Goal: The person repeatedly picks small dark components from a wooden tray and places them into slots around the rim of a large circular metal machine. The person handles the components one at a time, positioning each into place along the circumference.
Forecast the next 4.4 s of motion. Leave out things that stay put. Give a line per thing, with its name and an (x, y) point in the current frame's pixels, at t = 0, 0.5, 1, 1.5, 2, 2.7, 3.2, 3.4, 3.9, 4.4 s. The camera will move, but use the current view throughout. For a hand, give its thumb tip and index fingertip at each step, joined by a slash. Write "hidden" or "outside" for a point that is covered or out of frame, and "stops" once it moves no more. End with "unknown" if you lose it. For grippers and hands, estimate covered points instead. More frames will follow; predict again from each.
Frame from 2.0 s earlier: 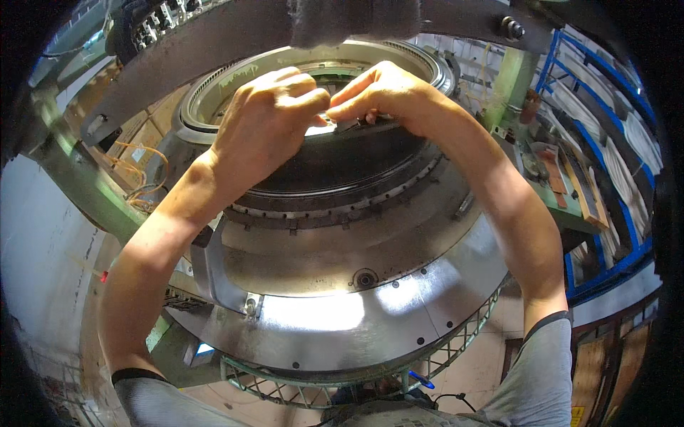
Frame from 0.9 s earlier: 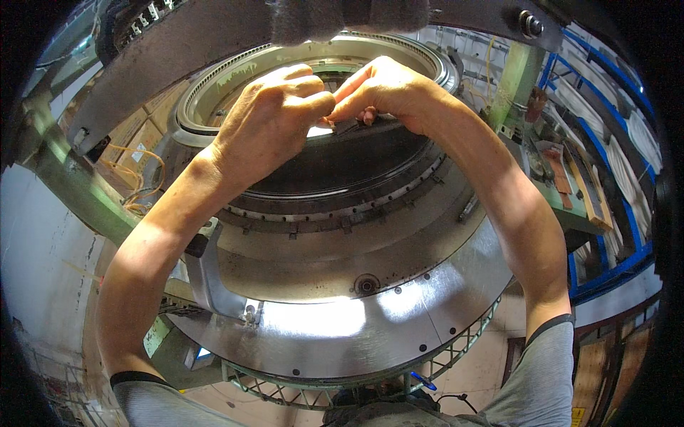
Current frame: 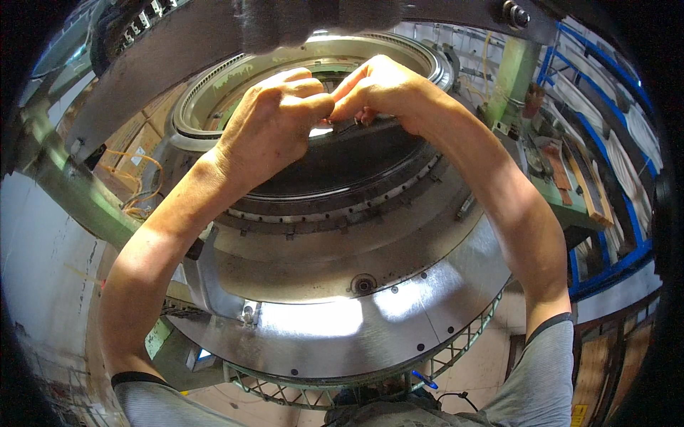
small dark metal component: (328, 122) (335, 122) (335, 122) (340, 120) (354, 116) (350, 115) (348, 114) (350, 113) (350, 112) (357, 110)
left hand: (307, 118)/(322, 114) (316, 118)/(323, 115) (318, 122)/(329, 118) (323, 120)/(330, 116) (335, 117)/(346, 112) (341, 115)/(348, 110) (339, 114)/(341, 108) (339, 112)/(345, 107) (346, 115)/(345, 109) (348, 111)/(352, 109)
right hand: (328, 119)/(327, 114) (335, 118)/(330, 110) (337, 117)/(331, 111) (342, 116)/(335, 110) (354, 112)/(345, 106) (352, 112)/(344, 106) (351, 115)/(346, 108) (350, 112)/(345, 107) (353, 112)/(347, 106) (356, 111)/(351, 105)

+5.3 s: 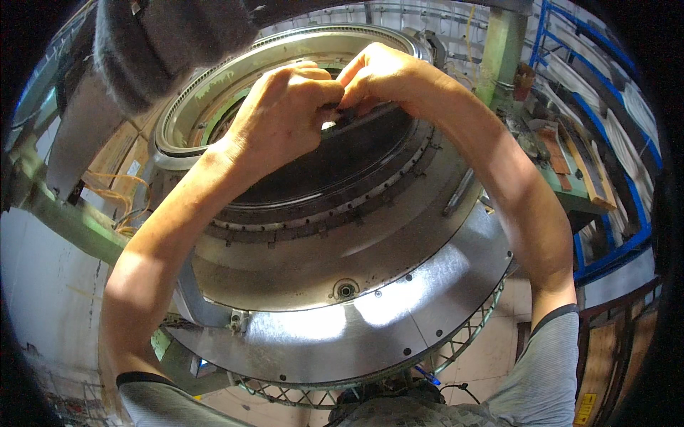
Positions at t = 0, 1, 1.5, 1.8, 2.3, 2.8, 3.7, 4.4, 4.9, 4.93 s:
small dark metal component: (336, 109) (343, 104) (343, 105) (343, 104) (346, 103) (349, 103) stops
left hand: (324, 111)/(333, 104) (333, 109)/(341, 100) (335, 108)/(345, 98) (337, 107)/(346, 99) (341, 109)/(350, 98) (343, 107)/(349, 96) (345, 105)/(352, 95) (349, 100)/(356, 94) (347, 104)/(356, 94) (346, 105)/(356, 95)
right hand: (339, 106)/(329, 102) (348, 104)/(337, 99) (350, 105)/(336, 100) (349, 102)/(336, 100) (352, 101)/(341, 98) (355, 100)/(343, 96) (358, 99)/(345, 96) (363, 99)/(351, 97) stops

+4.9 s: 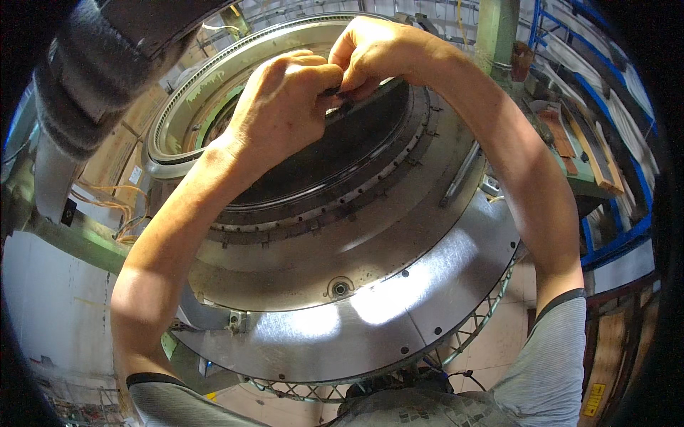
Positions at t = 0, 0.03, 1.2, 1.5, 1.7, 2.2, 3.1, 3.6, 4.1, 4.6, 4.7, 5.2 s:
small dark metal component: (333, 93) (334, 93) (340, 91) (339, 91) (338, 92) (340, 92) (342, 90) (322, 97) (296, 123) (281, 126) (282, 123) (275, 122)
left hand: (327, 97)/(336, 86) (327, 97)/(336, 86) (330, 94)/(343, 83) (331, 95)/(342, 86) (326, 94)/(338, 85) (330, 91)/(345, 83) (339, 93)/(342, 81) (305, 86)/(308, 66) (276, 143)/(276, 113) (274, 135)/(274, 116) (267, 129)/(269, 109) (268, 122)/(271, 107)
right hand: (345, 90)/(337, 88) (345, 90)/(337, 88) (348, 89)/(337, 85) (349, 92)/(335, 86) (348, 91)/(334, 85) (349, 91)/(337, 85) (348, 79)/(340, 73) (338, 119)/(335, 94) (313, 136)/(314, 118) (295, 142)/(291, 126) (295, 141)/(291, 125) (280, 146)/(280, 131)

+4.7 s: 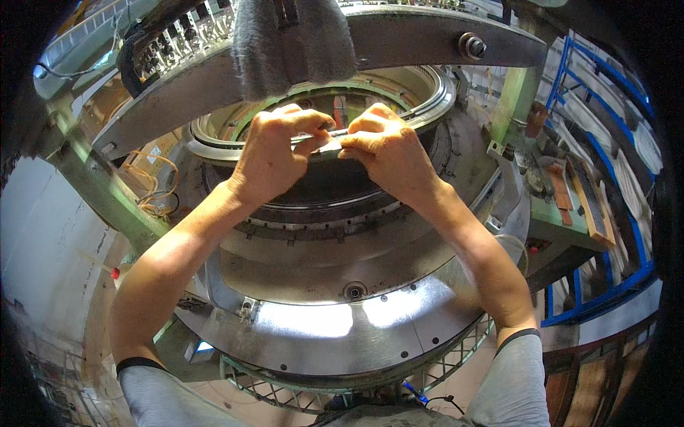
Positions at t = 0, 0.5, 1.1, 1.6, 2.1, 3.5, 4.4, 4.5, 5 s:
small dark metal component: (337, 139) (328, 136) (335, 137) (349, 134) (360, 128) hidden hidden hidden hidden
left hand: (322, 140)/(328, 124) (320, 134)/(325, 122) (327, 139)/(330, 134) (336, 134)/(343, 115) (351, 131)/(354, 112) (389, 119)/(371, 104) (317, 197)/(323, 173) (346, 240)/(351, 217) (438, 327)/(415, 295)
right hand: (343, 156)/(344, 142) (330, 157)/(333, 145) (342, 153)/(343, 142) (360, 149)/(360, 134) (367, 149)/(362, 124) (413, 219)/(415, 202) (455, 301)/(453, 293) (453, 310)/(451, 300) (588, 251)/(588, 247)

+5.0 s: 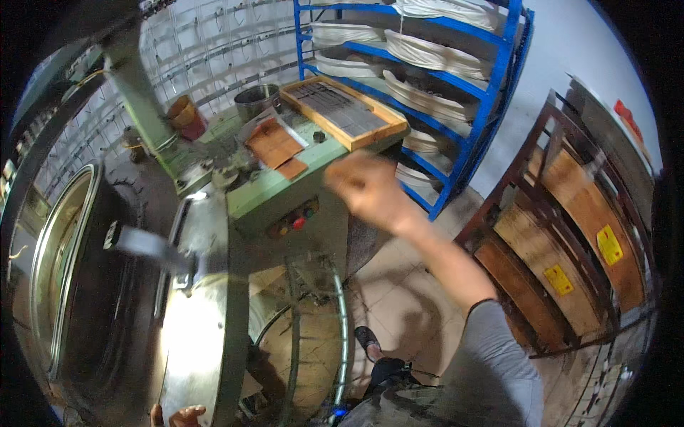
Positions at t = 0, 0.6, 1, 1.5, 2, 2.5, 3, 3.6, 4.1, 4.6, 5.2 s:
bundle of thin dark metal components: hidden hidden hidden hidden (362, 113) (363, 113) (363, 99) (244, 213) (158, 371) (126, 370) (122, 364)
left hand: (180, 421)/(156, 403) (306, 292)/(297, 291) (307, 286)/(303, 286) (313, 283)/(309, 283) (322, 276)/(319, 277) (328, 275)/(323, 274) (332, 262)/(325, 260) (243, 219)/(230, 208) (145, 377)/(148, 370) (117, 376)/(117, 368) (117, 367)/(115, 358)
right hand: (335, 183)/(334, 178) (362, 113)/(364, 113) (368, 113)/(368, 112) (368, 112)/(369, 110) (370, 111)/(370, 108) (371, 109)/(370, 108) (367, 93)/(361, 92) (259, 208)/(248, 200) (163, 374)/(151, 374) (123, 371)/(121, 367) (119, 370)/(113, 366)

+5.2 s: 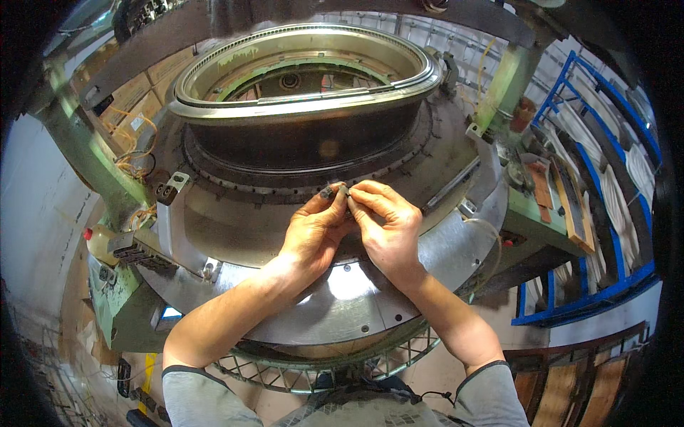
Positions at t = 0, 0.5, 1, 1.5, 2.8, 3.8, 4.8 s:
bundle of thin dark metal components: (347, 199) (355, 203) (354, 205) (346, 209) (343, 212) stops
left hand: (335, 194)/(342, 186) (342, 197)/(348, 192) (344, 200)/(349, 194) (336, 207)/(338, 198) (342, 215)/(343, 202) stops
right hand: (354, 202)/(354, 193) (365, 204)/(364, 199) (363, 206)/(362, 200) (349, 213)/(353, 209) (334, 114)/(333, 99) (333, 118)/(333, 106) (325, 114)/(332, 98)

